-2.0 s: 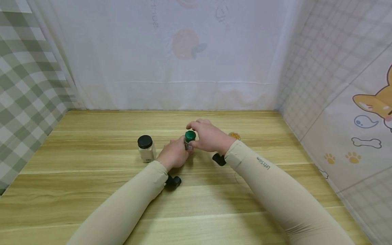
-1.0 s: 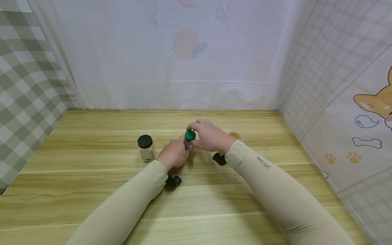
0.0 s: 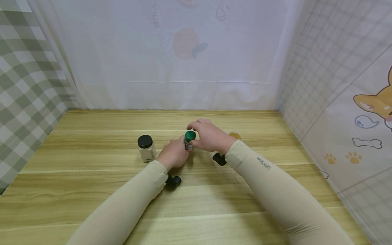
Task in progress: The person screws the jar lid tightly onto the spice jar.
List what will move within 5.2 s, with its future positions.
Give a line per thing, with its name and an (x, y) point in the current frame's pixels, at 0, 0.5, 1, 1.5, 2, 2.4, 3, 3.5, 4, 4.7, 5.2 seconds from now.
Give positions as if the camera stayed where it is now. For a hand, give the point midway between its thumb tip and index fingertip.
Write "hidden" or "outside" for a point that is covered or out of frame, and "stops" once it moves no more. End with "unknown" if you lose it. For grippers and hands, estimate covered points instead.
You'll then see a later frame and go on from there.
right hand: (192, 137) (192, 137) (192, 138) (192, 139) (192, 139) (192, 139) (192, 137) (202, 120) (241, 118) (266, 170) (269, 174)

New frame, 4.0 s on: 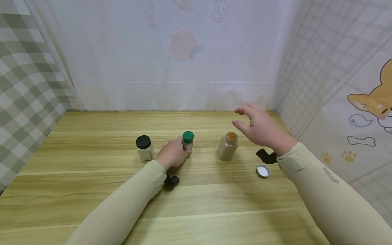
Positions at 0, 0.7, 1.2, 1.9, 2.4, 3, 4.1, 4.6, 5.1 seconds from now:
right hand: (238, 118) (264, 170) (266, 173) stops

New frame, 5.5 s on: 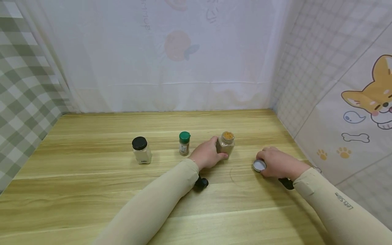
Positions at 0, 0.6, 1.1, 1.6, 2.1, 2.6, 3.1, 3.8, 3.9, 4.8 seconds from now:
silver metal jar lid: (260, 165) (256, 156) (251, 148) (247, 142) (242, 138) (240, 137) (240, 137) (240, 136) (240, 136) (236, 133)
right hand: (265, 170) (263, 162) (258, 154) (254, 147) (250, 143) (247, 142) (246, 142) (246, 140) (246, 139) (241, 137)

